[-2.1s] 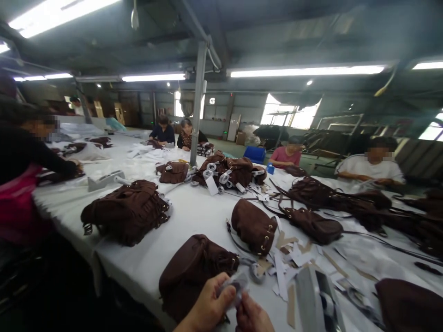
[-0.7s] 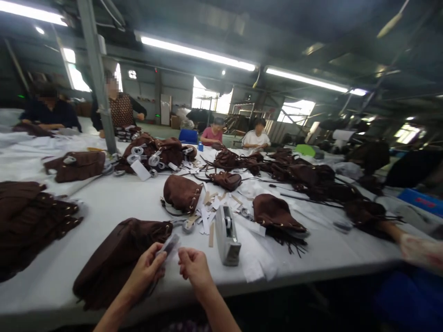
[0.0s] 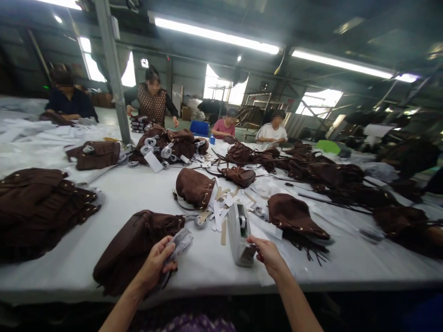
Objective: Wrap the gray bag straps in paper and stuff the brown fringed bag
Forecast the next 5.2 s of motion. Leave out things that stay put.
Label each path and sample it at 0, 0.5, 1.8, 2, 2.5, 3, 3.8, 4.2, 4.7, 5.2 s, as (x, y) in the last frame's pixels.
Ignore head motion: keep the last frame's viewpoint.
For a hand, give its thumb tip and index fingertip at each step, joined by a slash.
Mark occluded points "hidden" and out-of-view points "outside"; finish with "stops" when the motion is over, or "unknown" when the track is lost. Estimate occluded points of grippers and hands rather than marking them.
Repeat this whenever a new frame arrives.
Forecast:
gray wrapped bag strap: (179, 244) (180, 246) (172, 236) (168, 234) (179, 239) (178, 238) (175, 247) (178, 248) (178, 254) (179, 265)
small paper strip: hidden hidden (220, 207) (190, 234) (181, 239) (180, 239) (178, 246) (181, 247) (183, 252) (184, 265)
left hand: (175, 243)/(176, 245) (175, 248)/(175, 245) (164, 232)/(167, 235) (164, 230)/(166, 233) (174, 240)/(177, 238) (175, 240)/(177, 245) (176, 249)/(175, 251) (177, 257)/(178, 262) (179, 261)/(184, 260) (177, 274)/(175, 274)
right hand: (250, 235)/(246, 240) (261, 239)/(255, 244) (220, 214)/(218, 213) (197, 235)/(194, 237) (183, 238)/(179, 245) (181, 239)/(185, 243) (182, 244)/(178, 247) (179, 249)/(181, 241) (181, 250)/(184, 251) (192, 257)/(187, 267)

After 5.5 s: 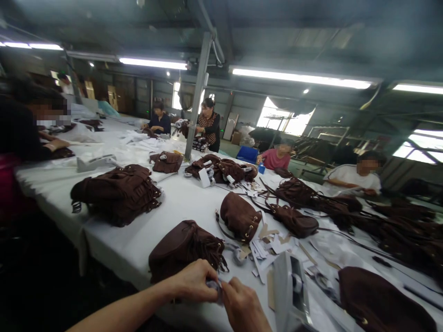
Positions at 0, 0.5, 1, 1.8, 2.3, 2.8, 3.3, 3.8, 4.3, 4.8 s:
gray wrapped bag strap: (215, 290) (212, 274) (215, 287) (225, 292) (226, 289) (223, 289) (222, 287) (220, 284) (226, 277) (224, 287)
small paper strip: (219, 287) (215, 272) (216, 286) (222, 293) (223, 292) (228, 295) (227, 298) (227, 296) (226, 275) (227, 296)
left hand: (214, 296)/(211, 297) (219, 279)/(213, 280) (221, 281)/(211, 287) (223, 291)/(216, 298) (224, 287)/(217, 296) (227, 295)/(224, 299) (222, 305)/(224, 309) (221, 304)/(229, 296) (224, 272)/(224, 271) (227, 298)/(228, 294)
right hand: (230, 290)/(220, 291) (230, 287)/(217, 271) (219, 299)/(213, 281) (314, 318)/(308, 328) outside (247, 316)/(243, 327) (229, 295)/(228, 320) (230, 295)/(229, 317) (229, 275)/(232, 278) (234, 294)/(229, 286)

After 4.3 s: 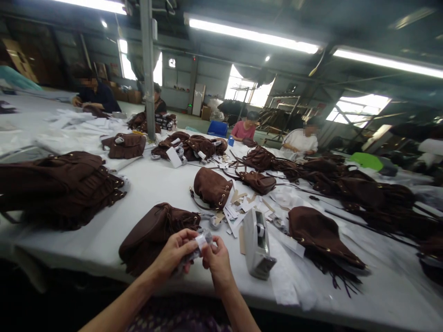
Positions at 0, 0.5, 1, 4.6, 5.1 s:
gray wrapped bag strap: (201, 243) (202, 252) (213, 265) hidden hidden
brown fringed bag: (156, 236) (156, 236) (166, 249) (84, 189) (84, 189)
small paper strip: (201, 242) (205, 257) (221, 268) hidden hidden
left hand: (199, 240)/(200, 239) (204, 260)/(205, 256) (200, 217)/(201, 208) outside (29, 123)/(12, 126)
right hand: (204, 242)/(209, 242) (211, 254)/(208, 249) (215, 262)/(214, 260) unknown

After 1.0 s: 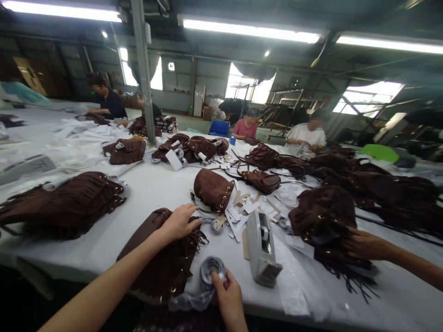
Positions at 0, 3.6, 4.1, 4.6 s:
brown fringed bag: (163, 256) (84, 197) stops
left hand: (198, 221)/(199, 212) outside (25, 135)/(9, 139) (36, 161)/(27, 165)

